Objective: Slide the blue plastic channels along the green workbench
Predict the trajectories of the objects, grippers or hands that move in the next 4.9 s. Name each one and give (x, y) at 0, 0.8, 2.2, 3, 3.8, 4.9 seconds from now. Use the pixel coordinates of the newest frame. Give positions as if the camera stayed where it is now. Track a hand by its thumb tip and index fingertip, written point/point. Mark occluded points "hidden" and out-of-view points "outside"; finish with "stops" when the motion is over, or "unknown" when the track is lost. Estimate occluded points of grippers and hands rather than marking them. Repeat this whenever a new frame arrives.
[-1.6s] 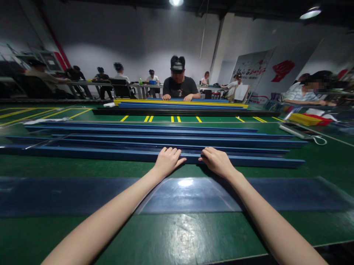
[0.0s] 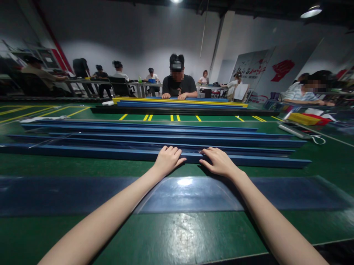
right hand: (200, 160)/(200, 155) (200, 161)/(199, 155) (205, 157)/(207, 158) (203, 157)/(206, 158) (201, 160)/(198, 153) (201, 160)/(198, 153)

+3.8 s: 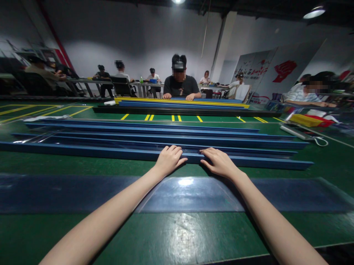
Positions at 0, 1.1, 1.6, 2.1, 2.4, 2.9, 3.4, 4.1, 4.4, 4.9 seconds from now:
right hand: (202, 160)/(199, 154) (202, 161)/(199, 154) (202, 160)/(199, 154) (202, 160)/(199, 154) (202, 161)/(199, 155) (202, 160)/(200, 154) (202, 160)/(199, 154) (202, 161)/(199, 156) (202, 160)/(201, 157) (202, 156)/(205, 159)

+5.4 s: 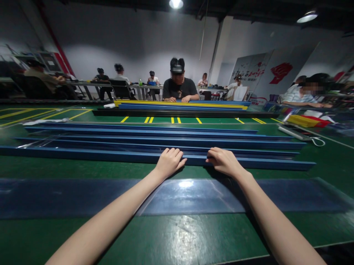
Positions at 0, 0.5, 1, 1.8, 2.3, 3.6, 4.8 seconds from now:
long blue plastic channel: (155, 155) (159, 155) (159, 155) (164, 155) (167, 155) stops
right hand: (208, 158)/(211, 161) (214, 159)/(216, 160) (200, 160)/(203, 159) (211, 158)/(214, 160) (209, 160)/(212, 159) (203, 161)/(202, 158) (202, 160)/(201, 155)

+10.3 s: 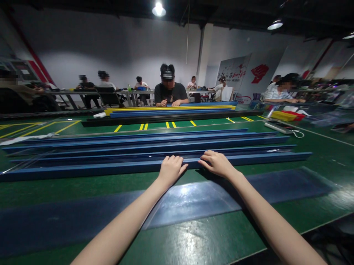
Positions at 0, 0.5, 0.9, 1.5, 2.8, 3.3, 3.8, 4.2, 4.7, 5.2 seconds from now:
long blue plastic channel: (165, 162) (163, 162) (168, 162) (176, 161) (184, 161) stops
left hand: (187, 165)/(181, 164) (185, 162)/(181, 164) (178, 156)/(176, 159) (179, 159)/(174, 161) (181, 166)/(175, 159) (181, 166)/(174, 162) stops
right hand: (199, 161)/(202, 164) (189, 164)/(194, 163) (189, 162)/(192, 165) (194, 161)/(198, 164) (200, 161)/(203, 161) (198, 163)/(199, 160) stops

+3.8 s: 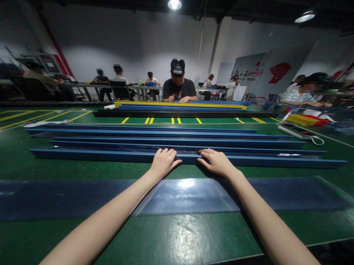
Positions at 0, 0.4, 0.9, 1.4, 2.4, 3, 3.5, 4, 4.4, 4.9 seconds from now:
right hand: (199, 159)/(199, 158) (199, 159)/(198, 156) (199, 160)/(198, 154) (199, 159)/(198, 156) (197, 160)/(194, 155) (194, 160)/(194, 156) (191, 161)/(191, 156) (194, 159)/(194, 157) (194, 159)/(197, 159) (194, 159)/(197, 160)

